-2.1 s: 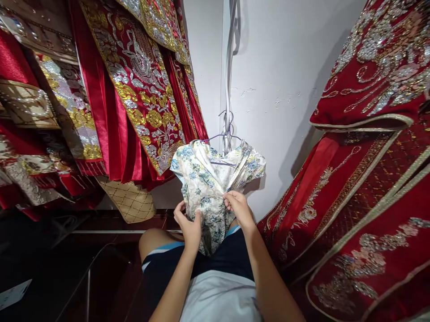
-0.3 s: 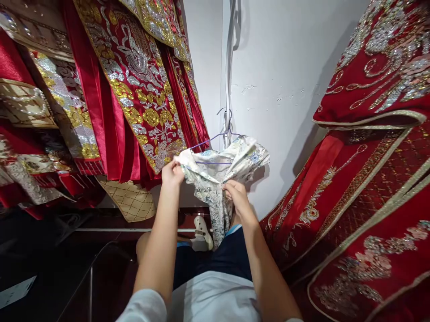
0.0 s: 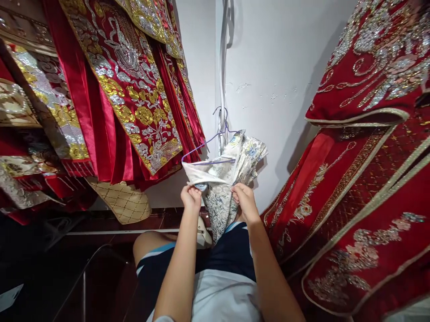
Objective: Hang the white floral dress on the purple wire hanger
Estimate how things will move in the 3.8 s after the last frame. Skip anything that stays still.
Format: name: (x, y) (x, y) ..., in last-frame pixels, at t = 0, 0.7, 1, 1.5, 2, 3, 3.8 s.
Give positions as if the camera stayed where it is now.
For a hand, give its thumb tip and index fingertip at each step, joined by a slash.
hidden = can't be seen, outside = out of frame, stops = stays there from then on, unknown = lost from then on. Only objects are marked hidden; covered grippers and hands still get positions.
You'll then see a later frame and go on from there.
white floral dress: (223, 186) (222, 224) (232, 225) (214, 201) (210, 193) (215, 193) (210, 198)
purple wire hanger: (216, 143) (216, 143) (216, 143) (216, 143) (216, 143) (232, 141) (230, 143)
left hand: (192, 181)/(194, 183) (226, 196)/(228, 191) (225, 221)/(225, 226) (187, 186)/(182, 191) (186, 159)/(181, 164) (197, 158)/(186, 157) (204, 144)/(204, 144)
right hand: (231, 189)/(233, 194) (219, 203)/(215, 200) (233, 204)/(226, 187) (237, 169)/(232, 158) (240, 163)/(239, 167) (243, 166)/(245, 169) (237, 169)/(236, 170)

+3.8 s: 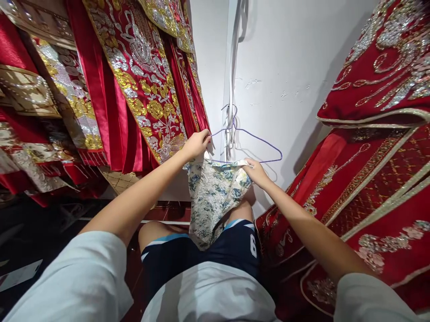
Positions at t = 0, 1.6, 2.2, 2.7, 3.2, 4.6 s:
white floral dress: (214, 193) (230, 167) (186, 177) (220, 174) (213, 180) (217, 176)
purple wire hanger: (236, 140) (243, 117) hidden hidden (224, 136) (224, 136)
left hand: (211, 139)/(211, 140) (192, 134)/(189, 122) unknown
right hand: (243, 166)/(241, 166) (305, 131)/(286, 133) (229, 219)/(218, 195) (237, 197)/(228, 199) (225, 190)/(226, 198) (220, 140)/(221, 145)

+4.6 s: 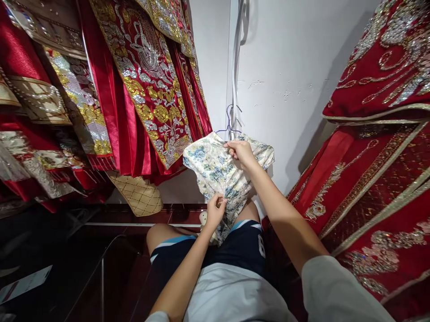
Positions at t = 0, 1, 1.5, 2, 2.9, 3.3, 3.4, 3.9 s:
white floral dress: (223, 177) (220, 182) (232, 193) (237, 217) (223, 201) (219, 196) stops
purple wire hanger: (229, 136) (226, 143) (211, 139) (237, 141) (237, 141) (237, 141) (237, 141) (242, 140)
right hand: (225, 141)/(227, 146) (229, 176)/(229, 182) (238, 202)/(242, 209) (251, 181)/(229, 190) (244, 159)/(244, 156) (244, 157)/(245, 162) (246, 156)/(249, 161) (246, 157)/(252, 162)

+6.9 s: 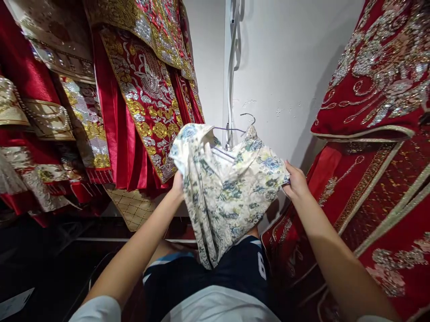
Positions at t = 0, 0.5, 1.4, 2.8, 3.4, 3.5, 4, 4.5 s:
white floral dress: (225, 190) (223, 196) (213, 189) (223, 186) (219, 192) (218, 191) (230, 193) (232, 216)
purple wire hanger: (235, 140) (225, 152) (228, 150) (228, 150) (228, 150) (228, 150) (219, 155) (224, 153)
right hand: (280, 159)/(277, 163) (274, 166)/(269, 171) (227, 196)/(227, 203) (234, 151)/(234, 155) (227, 173)/(231, 179) (228, 180)/(231, 186) (241, 197)/(242, 204) (235, 212)/(234, 207)

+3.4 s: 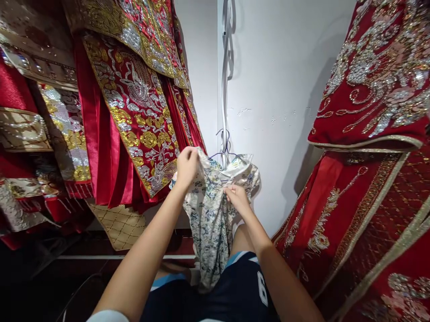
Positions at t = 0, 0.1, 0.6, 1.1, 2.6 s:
white floral dress: (214, 206) (212, 204) (226, 205) (228, 234) (207, 232)
purple wire hanger: (225, 161) (225, 161) (214, 165) (218, 164) (218, 164)
left hand: (203, 152)/(205, 156) (186, 155)/(188, 157) (195, 199)/(195, 200) (233, 206)/(234, 211) (191, 231)/(176, 233)
right hand: (223, 184)/(227, 190) (223, 192)/(227, 198) (238, 211)/(239, 218) (232, 228)/(231, 222) (225, 183)/(227, 187)

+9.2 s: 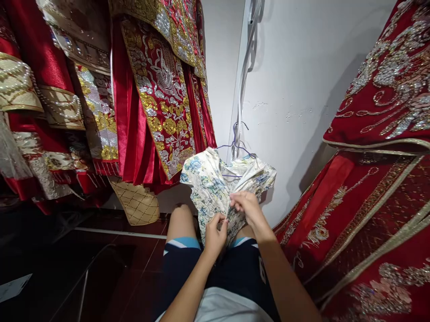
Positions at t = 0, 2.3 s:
white floral dress: (220, 190) (234, 232)
left hand: (227, 220)/(228, 224) (249, 208)/(251, 206)

